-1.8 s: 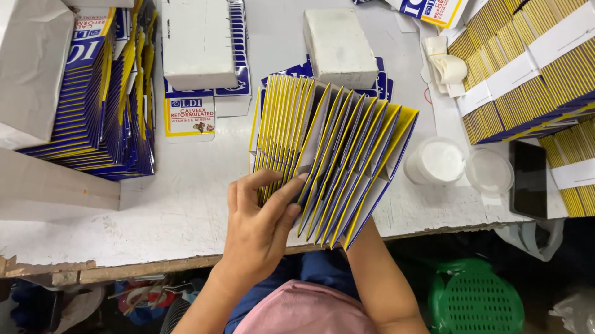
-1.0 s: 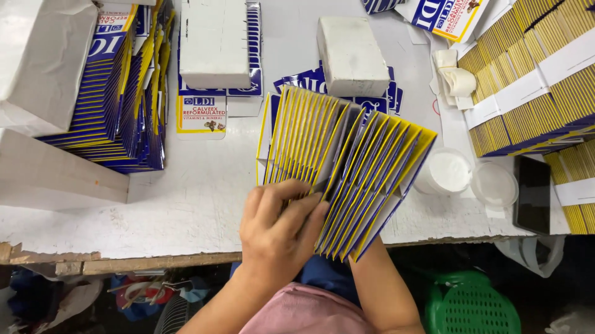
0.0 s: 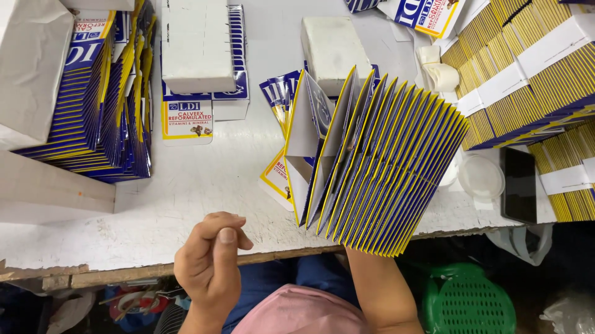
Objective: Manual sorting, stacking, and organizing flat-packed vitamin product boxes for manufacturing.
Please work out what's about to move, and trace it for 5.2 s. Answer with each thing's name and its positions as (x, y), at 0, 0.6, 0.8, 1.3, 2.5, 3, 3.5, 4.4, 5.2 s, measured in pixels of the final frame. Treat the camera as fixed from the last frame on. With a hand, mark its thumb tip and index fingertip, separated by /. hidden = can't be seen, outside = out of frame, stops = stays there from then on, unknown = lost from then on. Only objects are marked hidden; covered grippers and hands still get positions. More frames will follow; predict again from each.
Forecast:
thick bundle of flat blue-yellow cartons: hidden hidden hidden hidden hidden hidden (228, 237) (233, 204) (251, 225)
left hand: (228, 229)/(238, 221) (235, 218)/(235, 209) (253, 224)/(240, 228) (229, 238)/(229, 234) (214, 211)/(223, 210) (234, 206)/(228, 185) (249, 249)/(245, 233) (238, 206)/(229, 172) (248, 225)/(205, 185)

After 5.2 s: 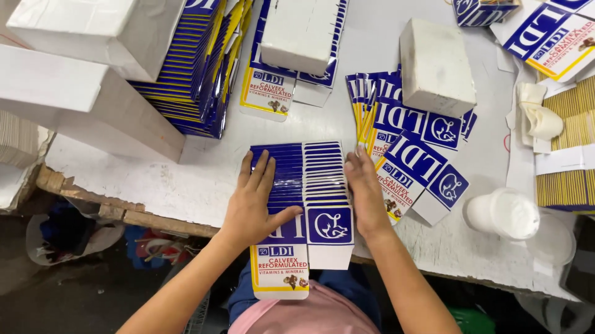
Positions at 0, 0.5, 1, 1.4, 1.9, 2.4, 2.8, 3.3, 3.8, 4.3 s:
thick bundle of flat blue-yellow cartons: (299, 212) (301, 205) (257, 197) (296, 181) (295, 162) (291, 152) (296, 133) (308, 75) (307, 69) (305, 76)
white block with black marks: (300, 32) (300, 32) (300, 32) (300, 32) (300, 32) (313, 7) (315, 1) outside outside outside
left hand: (299, 211)/(268, 158) (297, 214)/(268, 163) (275, 218)/(247, 169) (277, 196)/(245, 180) (240, 157)/(251, 164) (331, 50)/(289, 5) (337, 41)/outside (345, 26)/outside (296, 59)/(264, 31) (306, 82)/(276, 45)
right hand: (350, 163)/(357, 148) (327, 207)/(370, 150) (275, 217)/(231, 138) (288, 204)/(327, 142) (338, 167)/(378, 136) (324, 150)/(357, 128) (321, 127)/(355, 105) (338, 42)/(372, 29) (347, 36)/(376, 9) (365, 12)/(367, 14)

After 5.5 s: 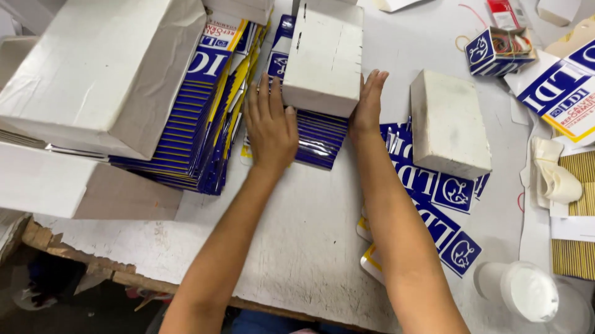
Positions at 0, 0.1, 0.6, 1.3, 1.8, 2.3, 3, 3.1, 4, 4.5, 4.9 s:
thick bundle of flat blue-yellow cartons: (314, 132) (312, 134) (308, 141) (303, 131) (293, 119) (292, 166) stops
white block with black marks: (324, 56) (324, 56) (324, 56) (322, 41) (330, 45) (440, 101) (453, 116) stops
clean white block: (242, 9) (242, 9) (242, 9) (242, 9) (242, 9) (242, 9) (242, 9) outside outside (345, 48) (307, 96)
left hand: (298, 110)/(274, 80) (290, 112)/(273, 86) (294, 112)/(258, 86) (258, 37)/(279, 28) (286, 54)/(300, 46) (315, 81)/(309, 69) (316, 83)/(310, 71) (315, 83)/(309, 72) (318, 85)/(315, 75) (305, 57)/(315, 68) (268, 51)/(279, 42)
right hand: (385, 76)/(371, 72) (380, 80)/(369, 75) (373, 76)/(369, 72) (286, 53)/(354, 19) (326, 37)/(391, 16) (428, 99)/(495, 54) unknown

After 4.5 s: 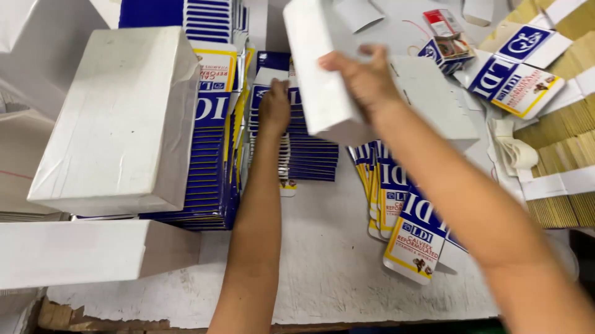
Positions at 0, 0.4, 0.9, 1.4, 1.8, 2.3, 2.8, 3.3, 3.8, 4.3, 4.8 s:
white block with black marks: (435, 100) (435, 100) (435, 100) (417, 111) (414, 104) outside (321, 156) (398, 248) (401, 257) (388, 256) (435, 259)
clean white block: (325, 70) (294, 115) (295, 117) (294, 111) stops
large taped white block: (116, 119) (116, 119) (116, 119) (116, 119) (116, 119) (116, 119) (116, 119) (116, 119) (115, 113) (134, 113) (111, 110)
left hand: (281, 80)/(290, 88) (245, 80)/(253, 69) (285, 156)/(259, 136) (277, 151)/(250, 135) (281, 147)/(256, 130) (278, 150)/(257, 130) (270, 160)/(254, 134) (160, 102)/(52, 38) (159, 120)/(66, 47) (182, 99)/(114, 63) (164, 195)/(59, 121)
right hand: (324, 66)/(359, 46) (268, 120)/(328, 79) (313, 118)/(344, 111) (390, 101)/(430, 66) (390, 101)/(436, 50) (245, 12)/outside (340, 169)/(389, 53) (418, 248)/(384, 187) (417, 251)/(402, 191) (400, 249)/(388, 187) (431, 272)/(406, 200)

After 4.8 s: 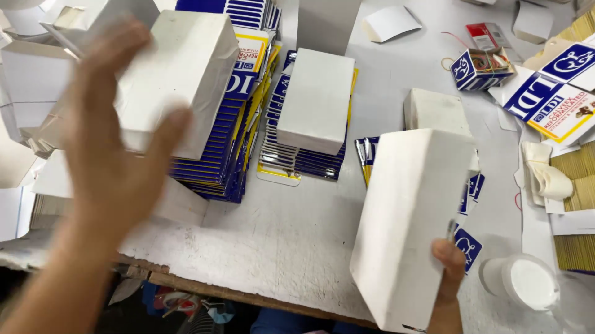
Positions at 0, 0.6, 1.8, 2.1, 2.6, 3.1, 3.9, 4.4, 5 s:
white block with black marks: (411, 227) (293, 228) (264, 146) stops
small smudged white block: (439, 113) (439, 113) (439, 113) (439, 113) (446, 129) (460, 86) (463, 90) stops
thin stack of flat blue-yellow cartons: (465, 249) (465, 249) (427, 250) (423, 242) (409, 242) (419, 233) (419, 233) (418, 194) hidden
left hand: (192, 109)/(140, 47) (319, 276)/(250, 184) (347, 220)/(285, 202) (421, 244)/(404, 201) (422, 230)/(419, 189) (423, 225)/(420, 185) (420, 209)/(414, 187) (411, 178)/(400, 159) (460, 178)/(429, 139)
right hand: (408, 242)/(408, 186) (316, 290)/(344, 193) (431, 260)/(481, 248) (405, 259)/(470, 242) (414, 160)/(485, 130) (470, 46)/(523, 30) (490, 110)/(529, 87) (494, 168)/(490, 159) (424, 206)/(494, 196)

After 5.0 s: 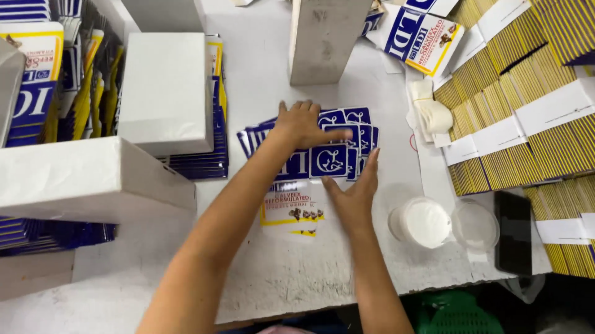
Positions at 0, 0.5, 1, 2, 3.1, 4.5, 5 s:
loose bunch of flat blue-yellow cartons: (311, 162) (286, 251) (286, 277) (247, 299) (195, 274) (291, 258) (306, 218)
single flat blue-yellow carton: hidden hidden hidden hidden (353, 197) (296, 180) hidden
left hand: (346, 142)/(313, 109) (312, 226)/(292, 179) (228, 229)/(231, 233) (216, 324)/(227, 280) (207, 295)/(201, 264) (283, 290)/(229, 238) outside/(234, 269)
right hand: (323, 179)/(379, 151) (310, 254)/(370, 204) (310, 268)/(365, 211) (343, 275)/(330, 228) (386, 226)/(409, 197) (337, 241)/(335, 222) (343, 211)/(347, 198)

